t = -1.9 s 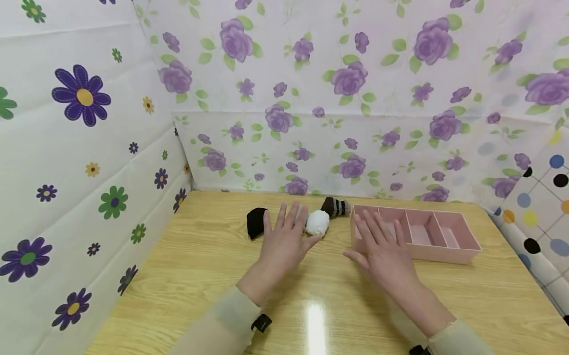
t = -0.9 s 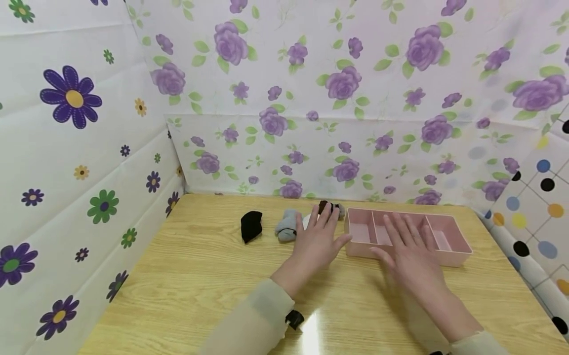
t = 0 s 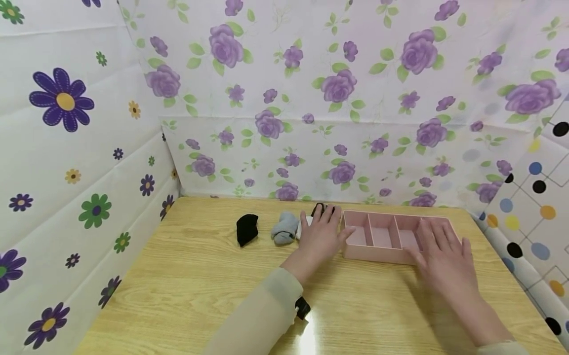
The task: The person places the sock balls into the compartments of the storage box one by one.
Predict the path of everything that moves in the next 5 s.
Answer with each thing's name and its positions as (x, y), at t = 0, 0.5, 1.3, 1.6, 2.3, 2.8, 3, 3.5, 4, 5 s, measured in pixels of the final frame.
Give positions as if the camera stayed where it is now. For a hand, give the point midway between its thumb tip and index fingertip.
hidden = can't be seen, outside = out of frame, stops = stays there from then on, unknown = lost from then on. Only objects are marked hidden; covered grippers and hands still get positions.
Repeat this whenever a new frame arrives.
pink four-compartment storage box: (401, 238) (401, 238) (396, 238) (390, 237) (370, 233) (361, 232) stops
dark striped sock ball: (324, 210) (324, 210) (324, 210) (324, 210) (305, 208) (296, 207) stops
light gray sock ball: (284, 229) (284, 229) (284, 229) (284, 229) (273, 228) (268, 227) stops
left hand: (343, 214) (347, 213) (341, 215) (336, 215) (316, 213) (307, 214) (307, 214) (301, 211) (291, 203) (291, 200)
right hand: (407, 231) (433, 228) (436, 235) (429, 233) (406, 227) (396, 226) stops

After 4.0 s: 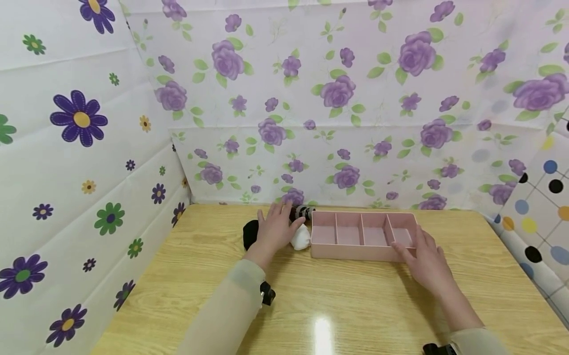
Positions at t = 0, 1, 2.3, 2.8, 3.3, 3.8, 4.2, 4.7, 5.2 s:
dark striped sock ball: (302, 213) (303, 213) (294, 209) (293, 206) (298, 206) (308, 211) (317, 216) (319, 218) (321, 224)
left hand: (295, 207) (296, 205) (288, 205) (287, 202) (292, 203) (302, 208) (309, 212) (314, 216) (315, 219)

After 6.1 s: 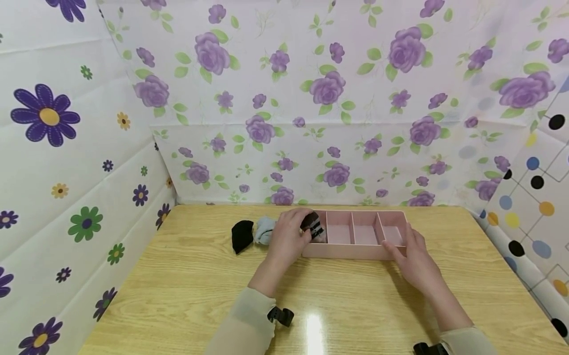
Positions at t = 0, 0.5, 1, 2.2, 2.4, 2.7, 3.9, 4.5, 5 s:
white sock ball: (290, 235) (290, 235) (290, 235) (289, 233) (289, 233) (289, 232) (286, 223) (286, 215) (298, 213)
left hand: (308, 219) (306, 215) (293, 213) (288, 228) (287, 228) (287, 229) (282, 220) (283, 214) (294, 211)

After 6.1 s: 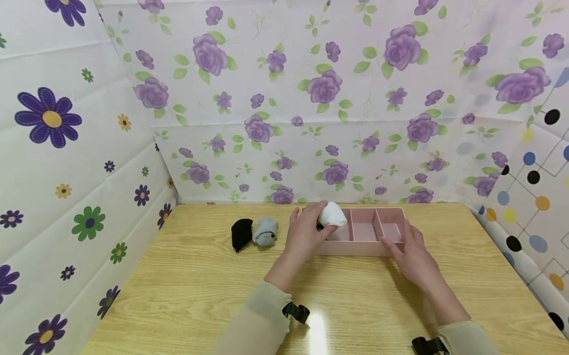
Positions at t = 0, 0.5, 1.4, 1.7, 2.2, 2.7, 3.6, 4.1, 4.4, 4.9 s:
white sock ball: (332, 215) (338, 220) (340, 223) (338, 233) stops
left hand: (327, 214) (333, 217) (337, 220) (335, 219) (327, 214) (306, 214) (268, 218) (262, 225) stops

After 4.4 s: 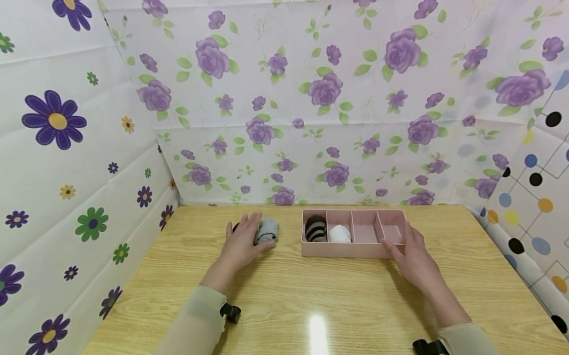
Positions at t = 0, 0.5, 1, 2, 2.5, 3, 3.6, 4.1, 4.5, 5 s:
light gray sock ball: (267, 232) (267, 232) (267, 232) (269, 233) (271, 232) (271, 225) (273, 220) (280, 217) (288, 216) (304, 215)
left hand: (264, 226) (265, 228) (265, 230) (268, 233) (269, 229) (268, 223) (270, 217) (277, 214) (285, 214) (300, 213)

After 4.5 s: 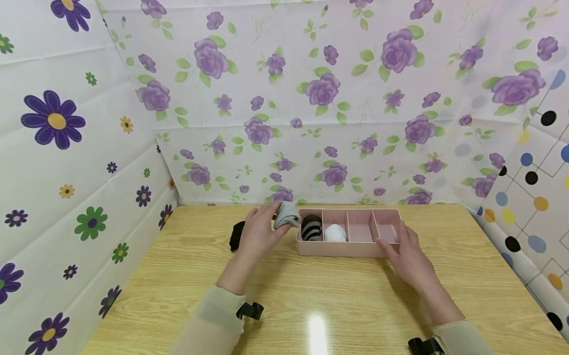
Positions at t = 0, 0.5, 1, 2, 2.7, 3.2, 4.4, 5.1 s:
light gray sock ball: (286, 215) (302, 214) (318, 215) (350, 218) (360, 219) (362, 223) (360, 233) (360, 233)
left hand: (283, 213) (298, 212) (314, 213) (346, 215) (354, 216) (355, 219) (357, 221) (344, 214)

